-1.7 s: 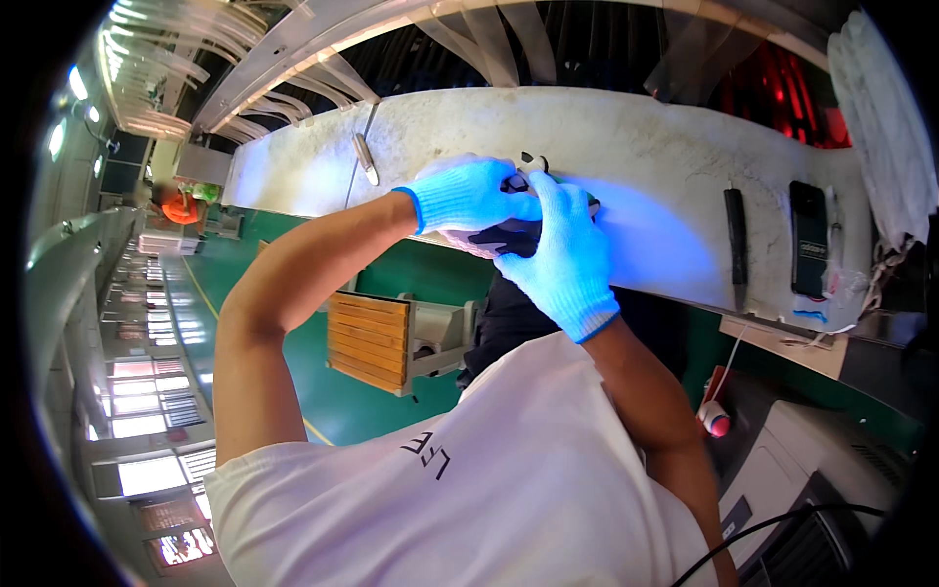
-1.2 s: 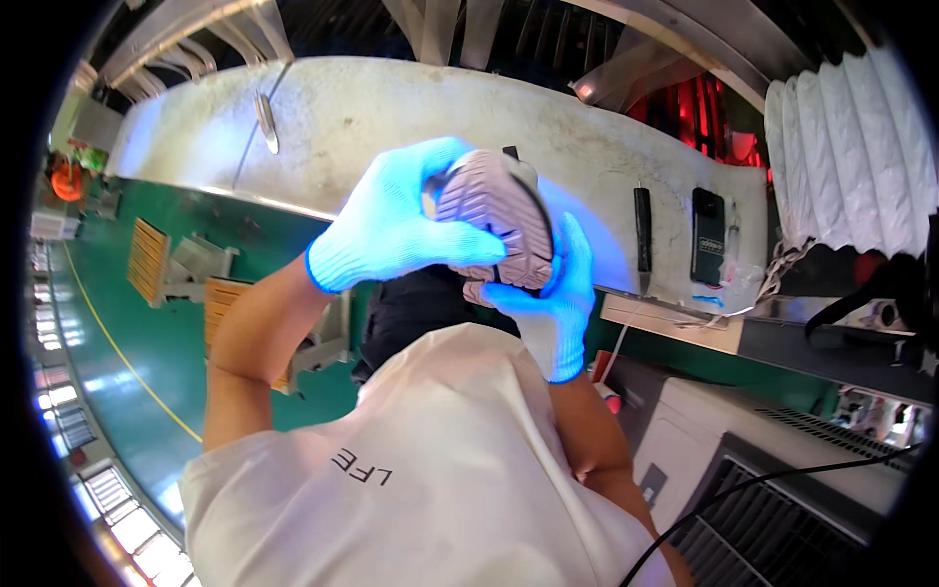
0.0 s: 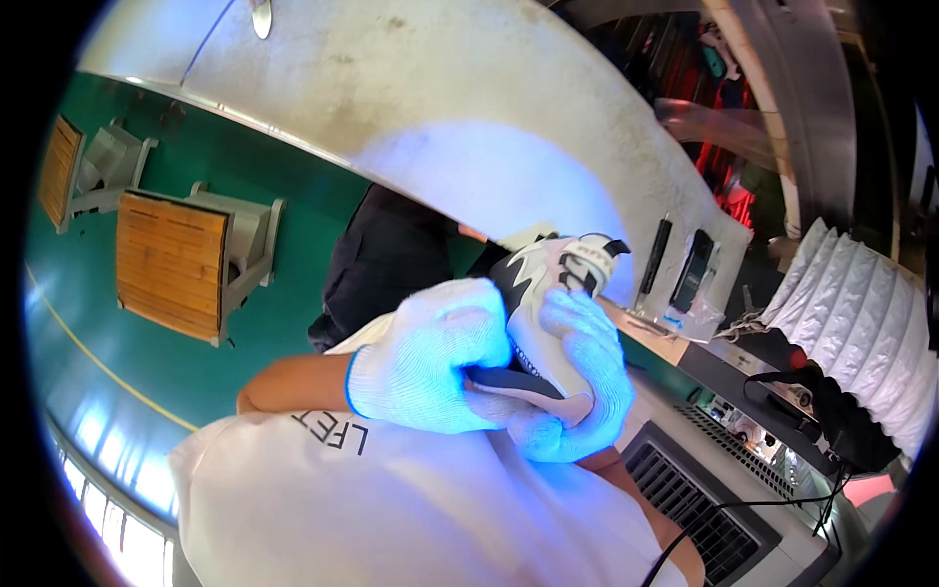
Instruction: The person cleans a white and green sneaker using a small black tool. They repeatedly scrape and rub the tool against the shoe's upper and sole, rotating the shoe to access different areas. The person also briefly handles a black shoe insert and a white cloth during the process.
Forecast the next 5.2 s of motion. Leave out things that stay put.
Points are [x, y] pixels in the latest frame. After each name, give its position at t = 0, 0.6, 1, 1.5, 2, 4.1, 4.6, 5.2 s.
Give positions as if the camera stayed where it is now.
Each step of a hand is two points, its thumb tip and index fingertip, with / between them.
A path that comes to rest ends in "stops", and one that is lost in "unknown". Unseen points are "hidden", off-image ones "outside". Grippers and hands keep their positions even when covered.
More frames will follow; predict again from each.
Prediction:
white, black and green sneaker: [540, 323] [567, 303] [586, 309] [591, 310] [578, 291] [581, 244] [565, 232] [608, 204]
left hand: [518, 409]/[497, 358] [557, 438]/[558, 432] [578, 421]/[587, 391] [580, 427]/[593, 392] [574, 421]/[604, 381] [534, 277]/[559, 238] [571, 179]/[583, 141] [601, 248]/[654, 179]
right hand: [492, 440]/[573, 337] [540, 456]/[583, 384] [580, 442]/[605, 392] [598, 429]/[609, 403] [580, 423]/[596, 390] [574, 294]/[608, 240] [615, 254]/[635, 232] [657, 176]/[612, 155]

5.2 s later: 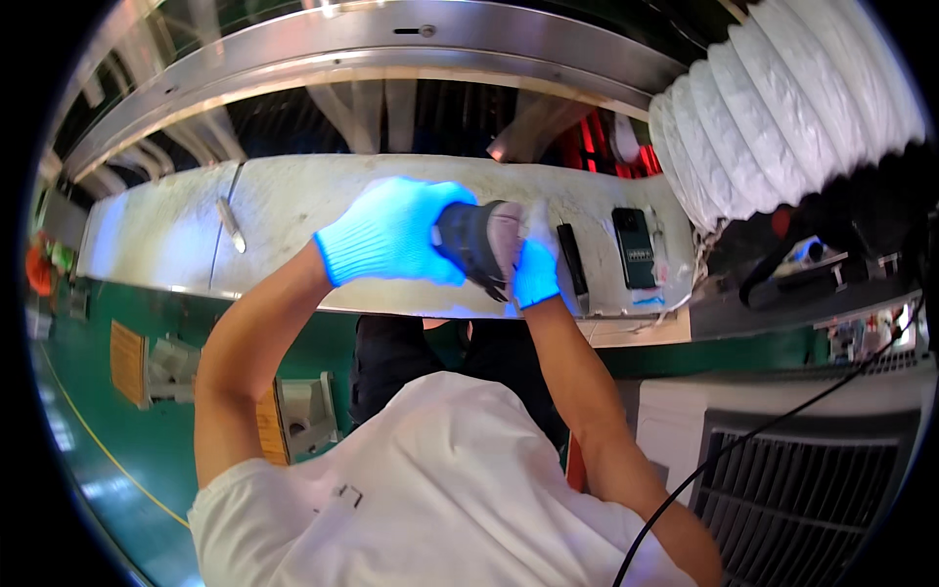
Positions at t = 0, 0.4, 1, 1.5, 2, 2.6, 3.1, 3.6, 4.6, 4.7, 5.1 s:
white, black and green sneaker: [481, 247] [540, 222] [551, 249] [552, 266] [581, 280] [591, 308] [553, 332] [455, 301] [441, 291] stops
black utility knife: [572, 264] [572, 264] [572, 264] [572, 264] hidden hidden hidden [575, 239] [489, 265] [493, 269] [497, 263]
left hand: [446, 276]/[459, 208] [508, 260]/[484, 204] [514, 288]/[512, 209] [520, 302]/[530, 225] [538, 298]/[543, 251] [553, 309]/[556, 280] [530, 363]/[547, 301] [443, 353]/[423, 260] [450, 347]/[437, 238] [451, 346]/[440, 239] [454, 339]/[450, 250]
right hand: [531, 199]/[494, 211] [553, 223]/[558, 167] [577, 293]/[571, 204] [566, 343]/[568, 226] [617, 302]/[600, 218] [612, 297]/[604, 244] [572, 347]/[593, 284] [563, 242]/[594, 214] [560, 195]/[523, 213] [563, 197]/[529, 215] [574, 207]/[541, 220]

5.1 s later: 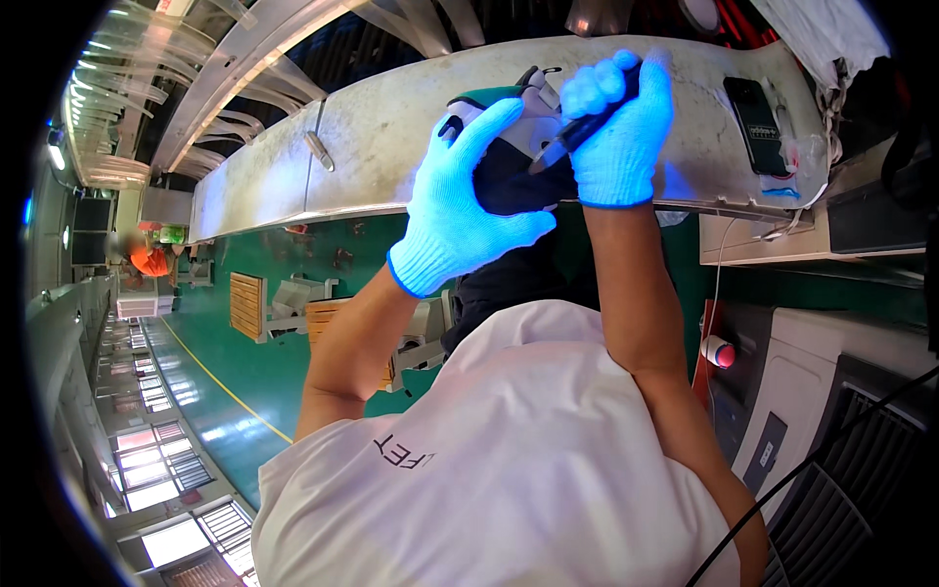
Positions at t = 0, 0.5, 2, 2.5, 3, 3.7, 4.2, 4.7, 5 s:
white, black and green sneaker: [516, 154] [513, 156] [495, 157] [542, 147] [518, 155] [536, 148] [553, 148] [533, 145] [548, 144]
black utility knife: [584, 126] [581, 119] [547, 161] [687, 168] [618, 165] [609, 130] [627, 153] [624, 135] [631, 136]
left hand: [538, 217]/[516, 107] [525, 217]/[494, 115] [515, 193]/[458, 114] [559, 186]/[557, 108] [579, 189]/[572, 148] [564, 196]/[585, 136] [545, 209]/[582, 135] [486, 210]/[472, 134] [541, 191]/[517, 76]
right hand: [662, 53]/[619, 63] [635, 26]/[586, 55] [538, 186]/[525, 118] [672, 107]/[668, 131] [629, 112]/[614, 135] [571, 76]/[575, 105] [591, 101]/[594, 121] [560, 91]/[582, 112] [568, 95]/[588, 117]

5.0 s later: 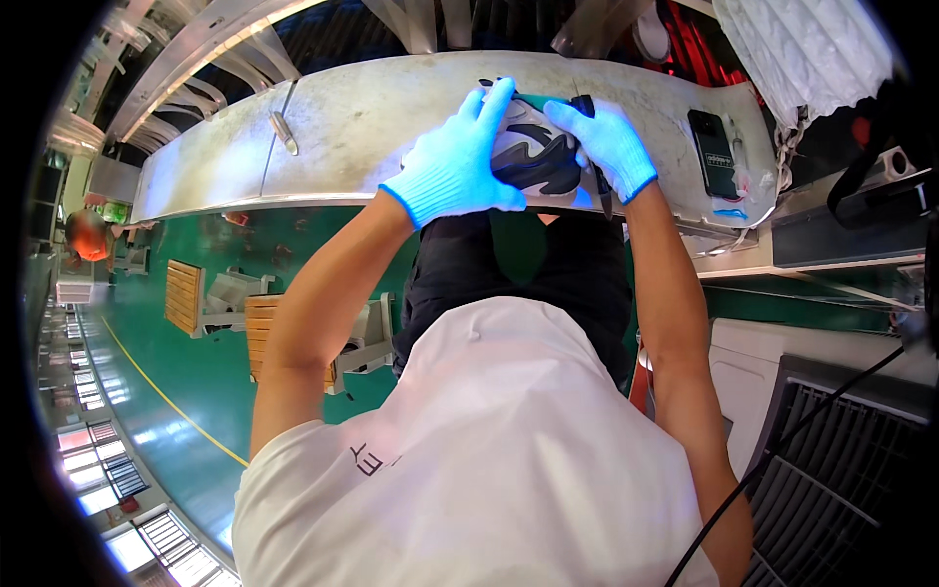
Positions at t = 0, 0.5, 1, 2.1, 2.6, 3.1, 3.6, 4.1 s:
white, black and green sneaker: [522, 153] [525, 152] [518, 156] [520, 176] [518, 178] [523, 178] [518, 176] [527, 168]
black utility knife: [597, 154] [595, 126] [589, 131] [574, 158] [574, 158] [572, 149] [554, 141] [577, 154]
left hand: [512, 196]/[506, 85] [514, 197]/[523, 95] [518, 197]/[526, 91] [514, 211]/[523, 138] [516, 216]/[527, 139] [529, 220]/[530, 150] [522, 221]/[524, 152] [540, 228]/[531, 156]
right hand: [547, 109]/[561, 132] [638, 59]/[609, 79] [639, 62]/[601, 75] [626, 96]/[596, 106] [624, 91]/[588, 100] [626, 88]/[585, 101] [601, 83]/[577, 104] [640, 110]/[608, 110]

